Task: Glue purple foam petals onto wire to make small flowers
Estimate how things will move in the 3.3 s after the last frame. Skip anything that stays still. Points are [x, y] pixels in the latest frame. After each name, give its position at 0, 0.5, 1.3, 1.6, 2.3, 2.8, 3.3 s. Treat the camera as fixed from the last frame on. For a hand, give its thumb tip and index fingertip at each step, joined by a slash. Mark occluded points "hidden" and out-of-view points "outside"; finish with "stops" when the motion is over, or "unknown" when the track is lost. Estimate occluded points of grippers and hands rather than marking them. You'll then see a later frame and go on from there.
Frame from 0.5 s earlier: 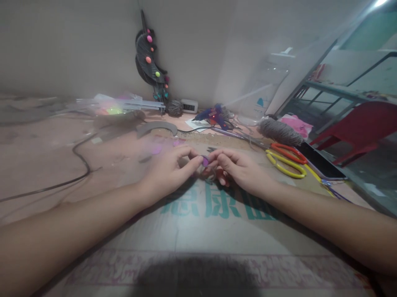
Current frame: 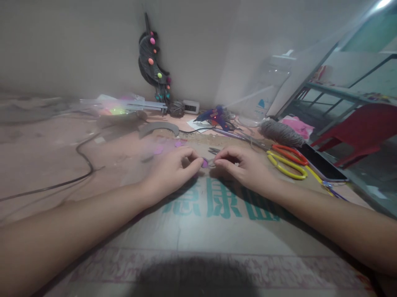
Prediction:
blue hot glue gun: [213, 116] [213, 116] [213, 116] [213, 116] [213, 116] [212, 115] [241, 93]
right hand: [215, 162]/[216, 166] [217, 155]/[212, 161] [207, 170]/[210, 170] [210, 166]/[211, 171] [233, 128]/[234, 123] [214, 125]/[215, 120] [231, 108]/[228, 112]

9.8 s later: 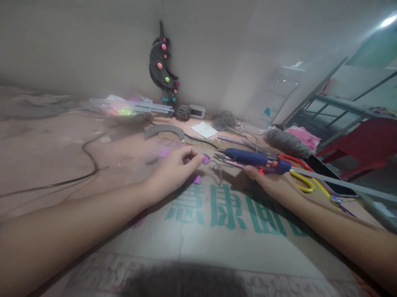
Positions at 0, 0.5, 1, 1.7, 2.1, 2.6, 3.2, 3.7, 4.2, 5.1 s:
purple foam piece with gray cord loop: [207, 159] [211, 147] [211, 121] [209, 122] [210, 121] [207, 121] [207, 118] [213, 136] [208, 162] [211, 173]
blue hot glue gun: [256, 160] [252, 109] [225, 118] [222, 121] stops
purple foam flower cutout: [197, 179] [197, 179] [197, 179] [197, 179] [197, 179] [197, 179] [178, 175] hidden hidden [171, 154]
left hand: [205, 157]/[201, 165] [211, 141]/[200, 154] [206, 113]/[194, 133] [204, 116]/[192, 135] [206, 115]/[191, 136] [206, 113]/[190, 133] [206, 109]/[191, 130] [214, 126]/[201, 146] [208, 158]/[201, 166] [209, 170]/[205, 178]
right hand: [248, 164]/[246, 169] [243, 117]/[244, 125] [216, 125]/[221, 127] [225, 132]/[225, 125] [228, 130]/[229, 124] [214, 228]/[208, 201] [167, 183]/[167, 169] [173, 189]/[162, 172] [233, 156]/[235, 152] [217, 173]/[217, 176]

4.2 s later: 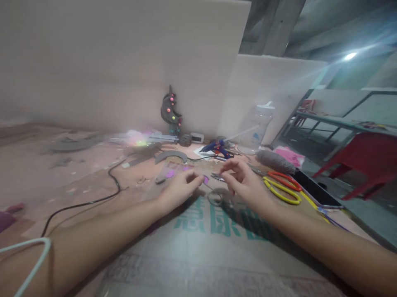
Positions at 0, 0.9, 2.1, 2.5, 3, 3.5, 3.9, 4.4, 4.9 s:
purple foam piece with gray cord loop: [206, 180] [209, 189] [211, 186] [210, 186] [211, 188] [212, 185] [212, 184] [211, 187] [209, 185]
left hand: [205, 177]/[201, 184] [207, 186]/[204, 193] [211, 190]/[211, 179] [210, 189]/[212, 182] [209, 191]/[214, 183] [204, 182]/[207, 176] [203, 184]/[208, 177] [209, 190]/[207, 187] [205, 186]/[207, 183]
right hand: [222, 174]/[224, 171] [214, 188]/[214, 191] [211, 186]/[215, 193] [213, 185]/[212, 192] [212, 188]/[215, 193] [213, 185]/[215, 189] [213, 185]/[215, 190] [213, 188]/[214, 191] [212, 187]/[210, 180]

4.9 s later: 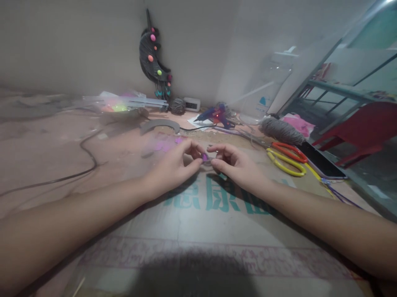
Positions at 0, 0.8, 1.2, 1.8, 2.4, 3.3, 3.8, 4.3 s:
left hand: [201, 159]/[203, 156] [201, 159]/[204, 158] [201, 159]/[204, 159] [202, 160]/[209, 161] [204, 163]/[208, 161] [206, 164]/[205, 163] [206, 166]/[209, 153] [205, 156]/[201, 163]
right hand: [210, 161]/[207, 153] [211, 158]/[213, 170] [210, 162]/[211, 162] [211, 160]/[210, 165] [210, 161]/[209, 167] [209, 159]/[214, 167] [209, 158]/[213, 166] [210, 159]/[212, 164]

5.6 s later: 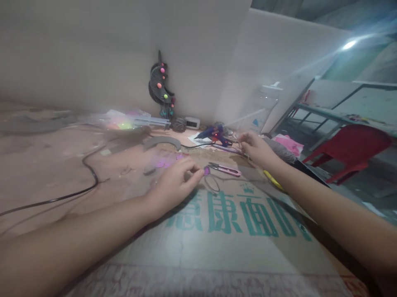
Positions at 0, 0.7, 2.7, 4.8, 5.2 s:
purple foam piece with gray cord loop: [207, 172] [206, 170] [202, 164] stops
blue hot glue gun: [213, 134] [222, 124] [242, 176] hidden [256, 147]
left hand: [203, 170]/[199, 180] [202, 169]/[198, 179] [199, 164]/[195, 173] stops
right hand: [239, 144]/[237, 140] [217, 133]/[219, 138] [229, 181]/[232, 183] unknown

